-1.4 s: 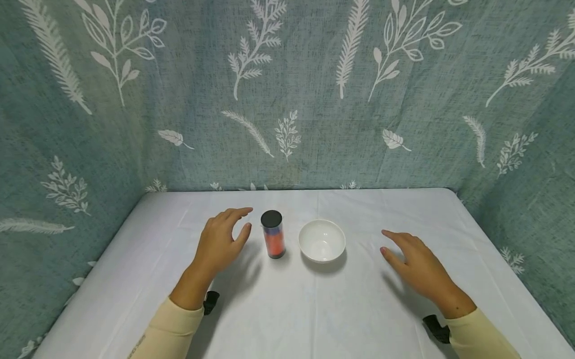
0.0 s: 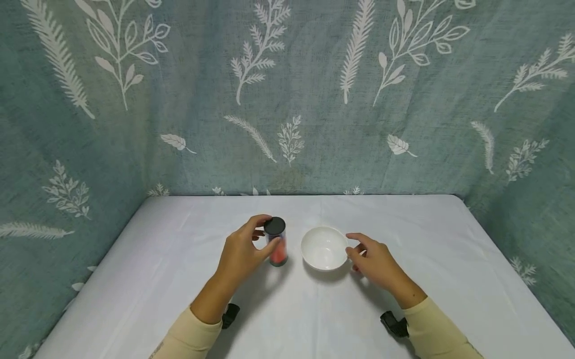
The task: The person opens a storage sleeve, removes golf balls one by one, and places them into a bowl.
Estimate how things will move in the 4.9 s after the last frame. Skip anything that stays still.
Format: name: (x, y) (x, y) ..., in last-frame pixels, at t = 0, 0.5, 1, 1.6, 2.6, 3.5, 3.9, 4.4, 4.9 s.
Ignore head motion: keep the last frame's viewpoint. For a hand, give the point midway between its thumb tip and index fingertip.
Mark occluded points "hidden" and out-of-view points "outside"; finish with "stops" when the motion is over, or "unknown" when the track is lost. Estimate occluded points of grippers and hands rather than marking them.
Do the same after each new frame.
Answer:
clear plastic storage sleeve: (278, 246) (277, 249) (283, 256) (305, 279) (316, 294) (324, 294) (325, 291) (324, 287) (329, 293)
black round cap: (275, 225) (275, 229) (282, 235) (303, 255) (313, 275) (307, 282) (305, 278) (305, 274) (304, 283)
blue golf ball: (276, 236) (276, 241) (282, 248) (303, 271) hidden (318, 290) (319, 287) (318, 284) (318, 289)
orange golf ball: (279, 248) (279, 252) (286, 260) (307, 282) hidden (327, 296) (328, 293) (327, 289) (333, 295)
orange golf ball: (279, 257) (278, 260) (284, 268) (305, 292) hidden hidden hidden hidden (345, 301)
left hand: (268, 229) (270, 230) (276, 236) (298, 257) (312, 273) (310, 281) (308, 276) (308, 272) (308, 278)
right hand: (338, 241) (344, 241) (329, 249) (306, 268) (299, 290) (302, 293) (305, 295) (304, 289) (305, 289)

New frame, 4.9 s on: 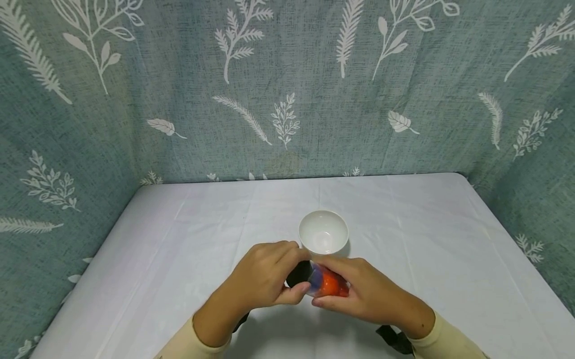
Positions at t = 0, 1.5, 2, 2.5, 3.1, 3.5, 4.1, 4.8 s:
clear plastic storage sleeve: (326, 282) (324, 271) (325, 272) (322, 272) (322, 268) (319, 266) (320, 274) (318, 268)
black round cap: (299, 273) (297, 254) (295, 260) (292, 261) (291, 251) (289, 248) (287, 261) (288, 248)
blue golf ball: (314, 278) (311, 262) (311, 265) (307, 265) (306, 258) (304, 257) (303, 266) (302, 258)
orange golf ball: (330, 284) (327, 272) (327, 273) (325, 273) (323, 269) (322, 267) (321, 274) (320, 269)
left hand: (302, 268) (294, 246) (298, 254) (292, 254) (291, 243) (289, 242) (288, 254) (288, 242)
right hand: (301, 279) (302, 267) (302, 269) (299, 269) (298, 263) (300, 262) (297, 269) (298, 262)

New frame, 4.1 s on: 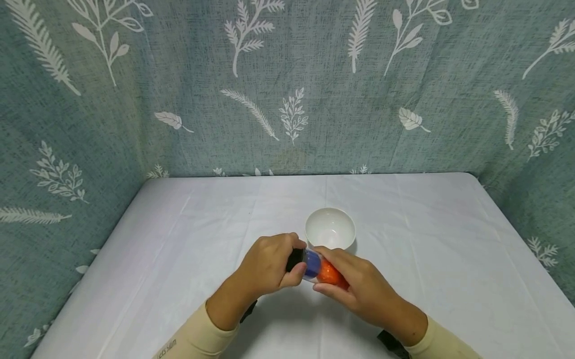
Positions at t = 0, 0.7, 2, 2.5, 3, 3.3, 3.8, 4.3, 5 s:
clear plastic storage sleeve: (328, 272) (327, 267) (326, 266) (326, 261) (334, 252) (340, 247) (344, 244) (347, 241) (351, 239)
black round cap: (296, 259) (295, 245) (296, 246) (285, 226) (276, 222) (273, 228) (272, 241) (268, 248) hidden
blue golf ball: (311, 264) (311, 256) (310, 256) (312, 251) (320, 242) (325, 238) (329, 234) (334, 231) (336, 230)
orange golf ball: (330, 273) (329, 268) (328, 267) (331, 263) (339, 255) (345, 249) (348, 246) (352, 243) (355, 241)
orange golf ball: (343, 283) hidden hidden (344, 274) (352, 267) (357, 261) (361, 258) (364, 254) (368, 251)
left hand: (297, 251) (296, 239) (293, 236) (280, 220) (279, 215) (276, 226) (268, 242) (264, 248) (287, 226)
right hand: (305, 267) (306, 261) (307, 261) (310, 256) (318, 248) (324, 244) (328, 241) (332, 239) (335, 236)

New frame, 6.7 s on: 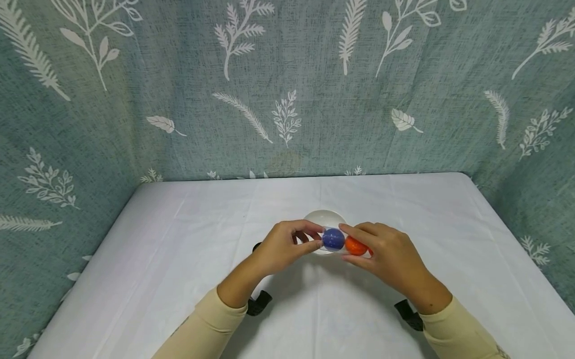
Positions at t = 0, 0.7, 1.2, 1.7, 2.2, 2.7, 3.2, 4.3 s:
clear plastic storage sleeve: (352, 244) (355, 246) (355, 246) (354, 246) (354, 249) (364, 244) (367, 239) (371, 241)
blue golf ball: (333, 239) (335, 242) (336, 242) (328, 242) (326, 244) (315, 231) (315, 221) (318, 235)
orange golf ball: (371, 251) hidden hidden (370, 252) (370, 253) (376, 246) (383, 243) (389, 245)
left hand: (316, 238) (318, 241) (318, 242) (317, 240) (317, 242) (308, 230) (309, 221) (313, 233)
right hand: (334, 244) (337, 246) (338, 246) (338, 246) (338, 250) (348, 243) (350, 239) (352, 239)

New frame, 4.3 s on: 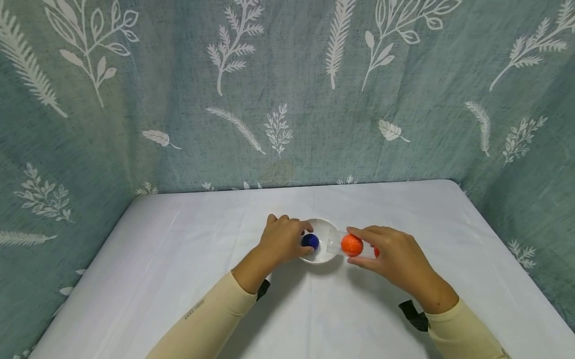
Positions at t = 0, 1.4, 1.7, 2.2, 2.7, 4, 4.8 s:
orange golf ball: (352, 245) (346, 252) (346, 252) (340, 251) (334, 250) (324, 248) (321, 246)
orange golf ball: (377, 251) (372, 258) (372, 257) (363, 255) (359, 252) (348, 250) (345, 248)
left hand: (305, 241) (318, 249) (319, 249) (319, 249) (317, 248) (315, 249) (312, 246)

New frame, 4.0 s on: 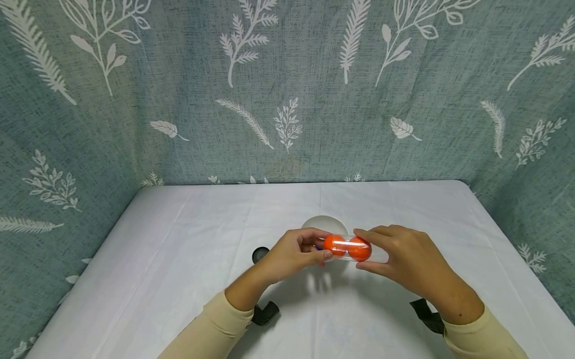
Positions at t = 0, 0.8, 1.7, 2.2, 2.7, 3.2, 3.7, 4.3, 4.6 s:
orange golf ball: (335, 245) (331, 243) (317, 219) (322, 226) (323, 227) (324, 230) stops
left hand: (325, 246) (321, 243) (309, 220) (314, 227) (316, 229) (316, 230) (317, 233) (319, 227) (319, 235)

